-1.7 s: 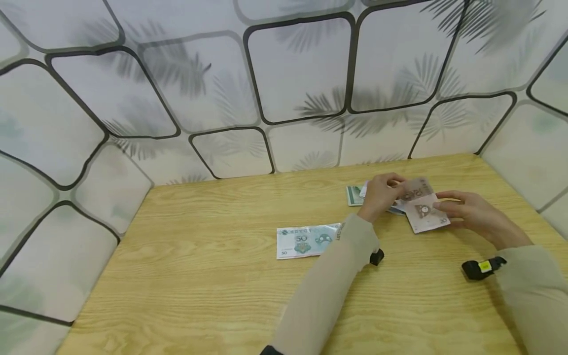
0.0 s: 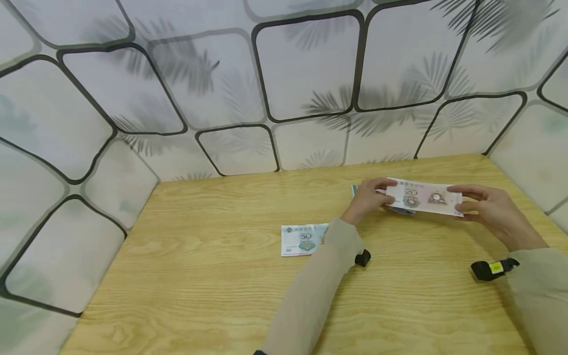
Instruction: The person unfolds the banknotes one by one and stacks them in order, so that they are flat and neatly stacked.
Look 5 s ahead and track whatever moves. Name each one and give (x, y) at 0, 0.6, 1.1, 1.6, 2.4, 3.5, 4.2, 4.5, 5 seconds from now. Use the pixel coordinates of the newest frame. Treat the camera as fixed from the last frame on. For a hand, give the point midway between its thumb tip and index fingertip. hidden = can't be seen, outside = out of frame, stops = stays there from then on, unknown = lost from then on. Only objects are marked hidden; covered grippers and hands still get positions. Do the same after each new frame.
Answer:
pinkish-brown 20 banknote: (424, 197) (420, 196) (414, 195) (404, 194) (393, 195) (377, 195) (366, 197) (362, 196) (351, 200)
left hand: (396, 192) (391, 191) (385, 191) (376, 191) (364, 191) (349, 192) (338, 193) (334, 194) (324, 197)
right hand: (445, 198) (442, 196) (437, 196) (430, 195) (418, 194) (401, 195) (391, 196) (386, 196) (374, 200)

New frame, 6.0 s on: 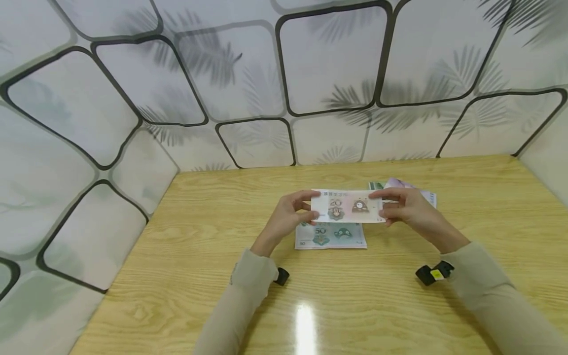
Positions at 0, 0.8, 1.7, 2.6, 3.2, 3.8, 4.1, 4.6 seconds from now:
pinkish-brown 20 banknote: (348, 206) (335, 218) (331, 231) (317, 233) stops
left hand: (320, 204) (307, 217) (302, 229) (328, 202) (349, 196) (367, 192) (376, 192) (387, 191)
right hand: (374, 204) (360, 215) (361, 224) (422, 197) (448, 192) stops

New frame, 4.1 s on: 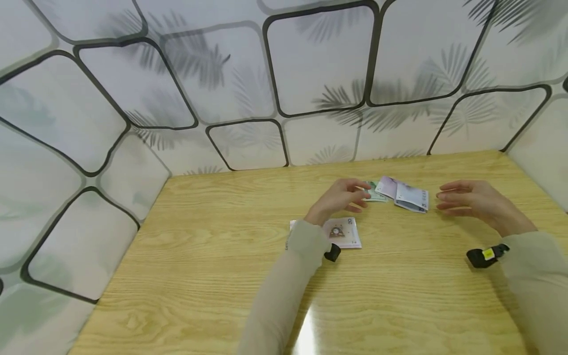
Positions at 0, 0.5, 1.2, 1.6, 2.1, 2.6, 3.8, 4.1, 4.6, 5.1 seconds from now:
left hand: (369, 191) (379, 189) (391, 190) (396, 192) (397, 196) (400, 190) (385, 183) (384, 182) (379, 181) (373, 183)
right hand: (436, 194) (436, 191) (432, 191) (430, 190) (427, 187) (424, 188) (433, 193) (438, 190) stops

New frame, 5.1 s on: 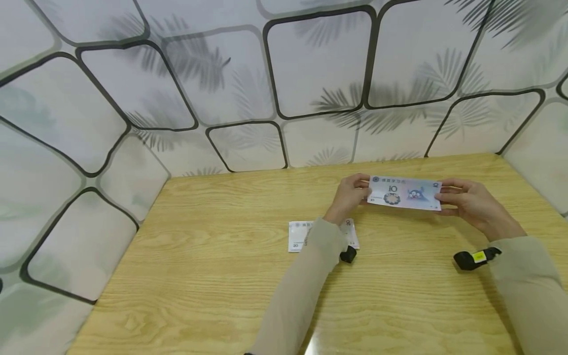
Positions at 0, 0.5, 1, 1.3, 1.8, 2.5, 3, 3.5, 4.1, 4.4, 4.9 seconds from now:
blue 10 banknote: (405, 192) (395, 193) (386, 193) (378, 194) (367, 197) (350, 201) (342, 204) (333, 210) (326, 218) (325, 222) (324, 228)
left hand: (371, 185) (364, 185) (355, 185) (348, 186) (337, 190) (320, 194) (313, 197) (305, 199) (300, 209) (300, 212) (298, 219)
right hand: (433, 191) (426, 190) (416, 190) (408, 191) (395, 194) (376, 197) (368, 198) (359, 204) (350, 210) (349, 213) (347, 217)

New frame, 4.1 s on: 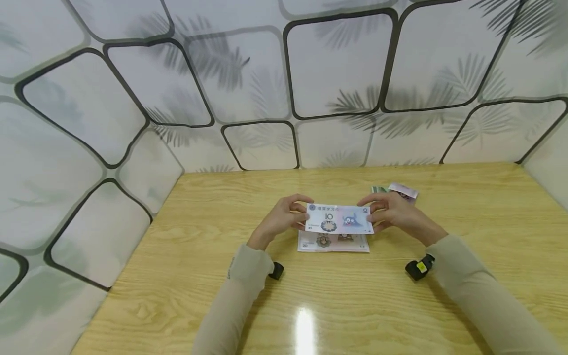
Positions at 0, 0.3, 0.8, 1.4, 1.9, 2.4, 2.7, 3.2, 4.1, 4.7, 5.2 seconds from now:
blue 10 banknote: (339, 219) (339, 223) (337, 229) (334, 233) stops
left hand: (311, 209) (310, 213) (309, 220) (305, 215) (316, 207) (327, 201) (334, 201) (348, 195) (372, 188) (389, 187) (390, 185)
right hand: (362, 212) (360, 216) (358, 220) (358, 220) (376, 207) (393, 203) (404, 203) (415, 200) (421, 197) stops

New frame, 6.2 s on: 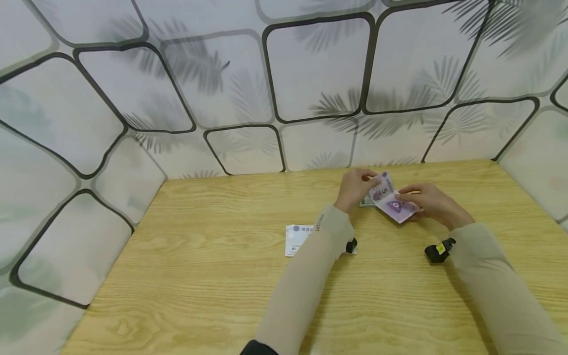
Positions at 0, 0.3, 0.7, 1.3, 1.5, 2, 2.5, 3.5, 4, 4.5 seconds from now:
purple 5 banknote: (390, 199) (389, 194) (389, 189) (388, 190) (387, 189) (383, 190) (377, 192) (359, 196) (353, 199) (348, 201)
left hand: (379, 178) (371, 176) (365, 179) (361, 184) (358, 183) (354, 182) (347, 183) (330, 190) (324, 193) (319, 196)
right hand: (396, 195) (400, 196) (406, 187) (411, 186) (411, 187) (406, 186) (399, 188) (383, 194) (378, 197) (372, 198)

